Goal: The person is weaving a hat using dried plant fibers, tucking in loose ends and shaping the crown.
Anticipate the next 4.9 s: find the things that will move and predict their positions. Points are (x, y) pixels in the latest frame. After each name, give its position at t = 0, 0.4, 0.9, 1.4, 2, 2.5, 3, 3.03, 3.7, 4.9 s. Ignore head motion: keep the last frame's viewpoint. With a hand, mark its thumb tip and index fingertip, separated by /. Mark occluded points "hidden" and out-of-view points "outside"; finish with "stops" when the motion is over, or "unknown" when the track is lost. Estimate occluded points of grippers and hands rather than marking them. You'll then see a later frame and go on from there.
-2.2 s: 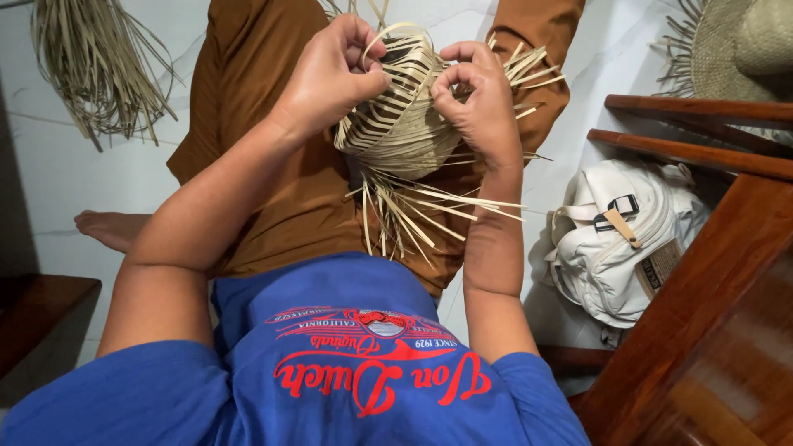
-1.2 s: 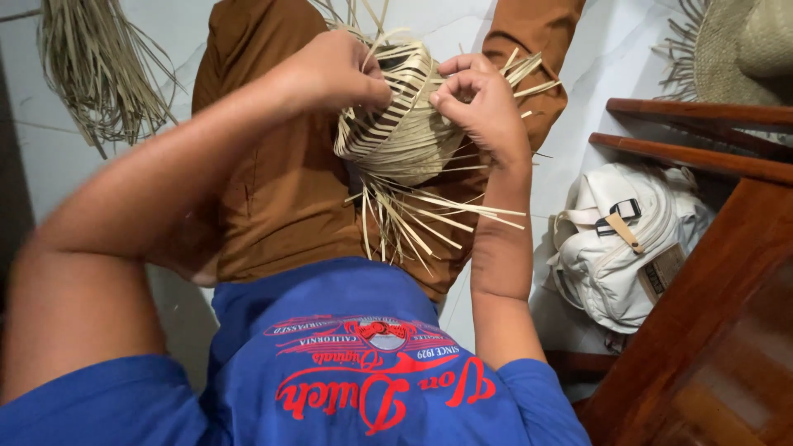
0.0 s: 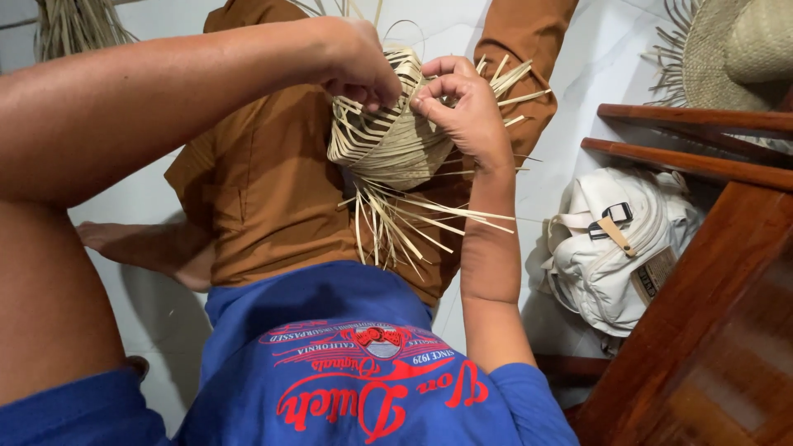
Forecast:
partly woven straw hat: (392, 120) (391, 118) (389, 125) (390, 137) (403, 129) (397, 135) (396, 132) (396, 132) (420, 131) (417, 131)
left hand: (385, 108)/(369, 110) (392, 107)/(381, 97) (401, 83)/(380, 74) (400, 117)/(392, 100) (405, 112)/(402, 94) (405, 113)/(407, 99) (407, 124)/(410, 103) (408, 123)/(411, 103) (413, 138)/(431, 86) (425, 103)/(432, 98)
right hand: (415, 105)/(421, 108) (418, 102)/(431, 108) (420, 100)/(426, 101) (408, 123)/(418, 117) (458, 99)/(465, 101) (429, 118)/(431, 110) (424, 118)/(428, 116) (424, 119)/(428, 117) (516, 119)/(520, 126) (457, 125)/(456, 118)

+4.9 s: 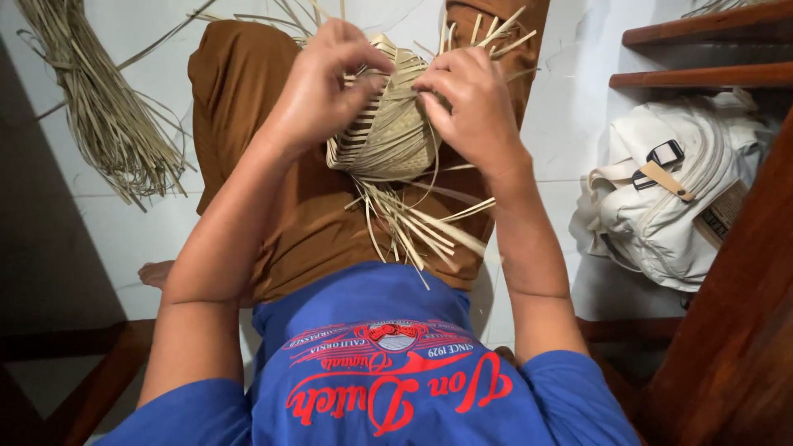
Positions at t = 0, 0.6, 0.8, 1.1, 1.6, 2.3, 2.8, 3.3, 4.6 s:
partly woven straw hat: (387, 114) (394, 109) (393, 111) (401, 113) (401, 109) (385, 110) (373, 100) (347, 117) (348, 112)
left hand: (378, 84)/(382, 77) (378, 86)/(381, 61) (392, 47)/(374, 30) outside/(459, 11) (368, 25)/(395, 44) (441, 107)/(414, 77) unknown
right hand: (424, 96)/(420, 89) (593, 59)/(591, 58) (588, 101)/(580, 103) (449, 153)/(451, 133) (442, 156)/(451, 130) (404, 159)/(419, 118) (409, 160)/(419, 140) (361, 254)/(352, 235) (396, 105)/(429, 71)

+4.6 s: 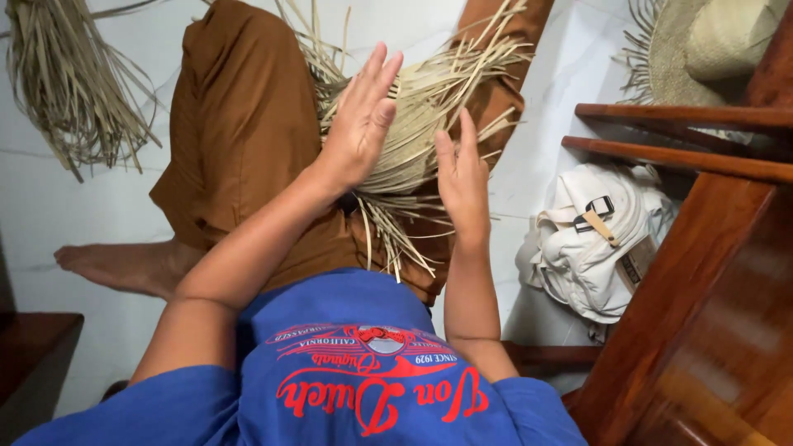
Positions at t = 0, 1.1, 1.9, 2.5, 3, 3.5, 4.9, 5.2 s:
partly woven straw hat: (396, 130) (382, 131) (374, 129) (376, 131) (377, 125) (382, 121) (405, 120) (411, 121)
left hand: (387, 105)/(398, 53) (324, 72)/(364, 52) (308, 85)/(346, 92) (403, 149)/(436, 98) (428, 140)/(481, 74) (356, 154)/(360, 156) (380, 160)/(379, 154) (380, 163)/(381, 161)
right hand: (440, 135)/(465, 113) (369, 247)/(365, 235) (449, 111)/(427, 110) (464, 153)/(492, 109) (408, 170)/(413, 161) (383, 159)/(387, 152) (393, 155)/(402, 146) (400, 152)/(408, 151)

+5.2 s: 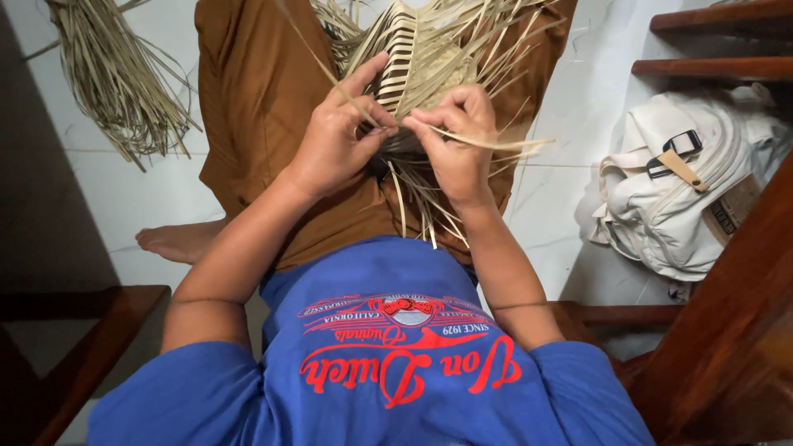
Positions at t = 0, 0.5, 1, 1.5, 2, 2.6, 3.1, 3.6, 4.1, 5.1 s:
left hand: (388, 135)/(387, 133) (394, 131)/(385, 123) (394, 129)/(397, 119) (390, 118)/(387, 105) (394, 118)/(387, 114) (394, 117)/(392, 106) (393, 127)/(394, 112) (401, 125)/(394, 112) (392, 120)/(390, 106) (396, 78)/(385, 79)
right hand: (407, 119)/(414, 117) (413, 118)/(421, 114) (410, 127)/(414, 123) (397, 107)/(399, 101) (414, 105)/(431, 112) (626, 47)/(677, 47) (455, 84)/(457, 64) (410, 123)/(418, 116) (405, 99)/(411, 96) (421, 95)/(435, 104)

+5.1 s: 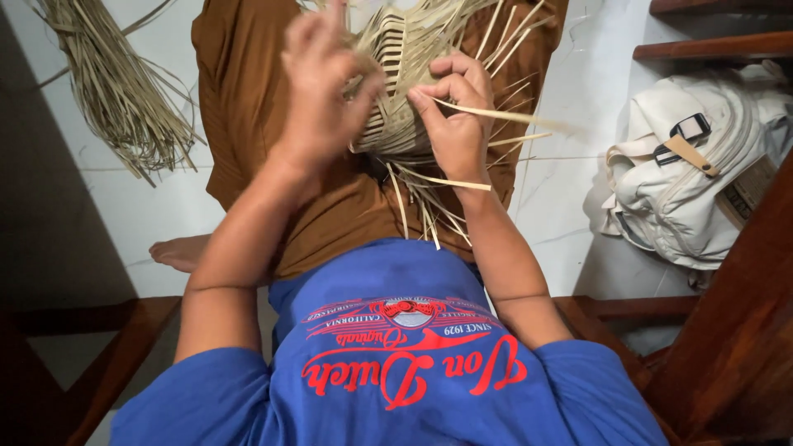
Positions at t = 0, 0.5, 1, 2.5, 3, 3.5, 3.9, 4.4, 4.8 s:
left hand: (383, 78)/(370, 81) (388, 135)/(350, 56) (388, 113)/(354, 46) (387, 113)/(396, 78) (392, 113)/(396, 87) (395, 111)/(389, 97) (395, 111)/(391, 99) (389, 108)/(386, 85) (393, 108)/(381, 98)
right hand: (408, 94)/(423, 101) (410, 95)/(423, 97) (409, 93)/(422, 95) (551, 166)/(554, 144) (447, 69)/(450, 50) (402, 109)/(407, 107) (407, 114)/(410, 105) (396, 89)/(397, 88) (402, 100)/(411, 103)

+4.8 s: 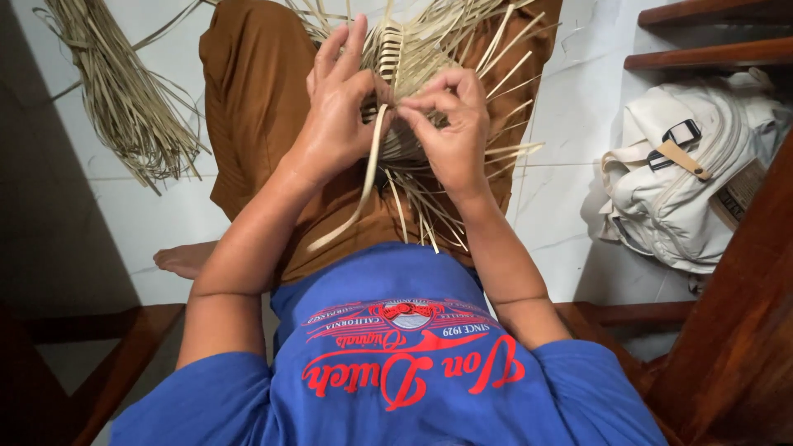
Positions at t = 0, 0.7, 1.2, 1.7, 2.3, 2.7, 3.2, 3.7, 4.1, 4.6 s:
left hand: (391, 115)/(379, 106) (392, 111)/(379, 105) (393, 109)/(389, 101) (388, 106)/(376, 104) (392, 104)/(382, 91) (396, 102)/(376, 102) (392, 100)/(376, 92) (399, 100)/(380, 81) (394, 102)/(381, 89) (402, 95)/(386, 77)
right hand: (399, 108)/(407, 111) (407, 96)/(414, 96) (409, 82)/(413, 76) (409, 88)/(415, 74) (412, 89)/(420, 90) (409, 77)/(423, 69) (401, 84)/(405, 77) (446, 50)/(440, 65) (407, 99)/(416, 94) (405, 63)/(410, 61)

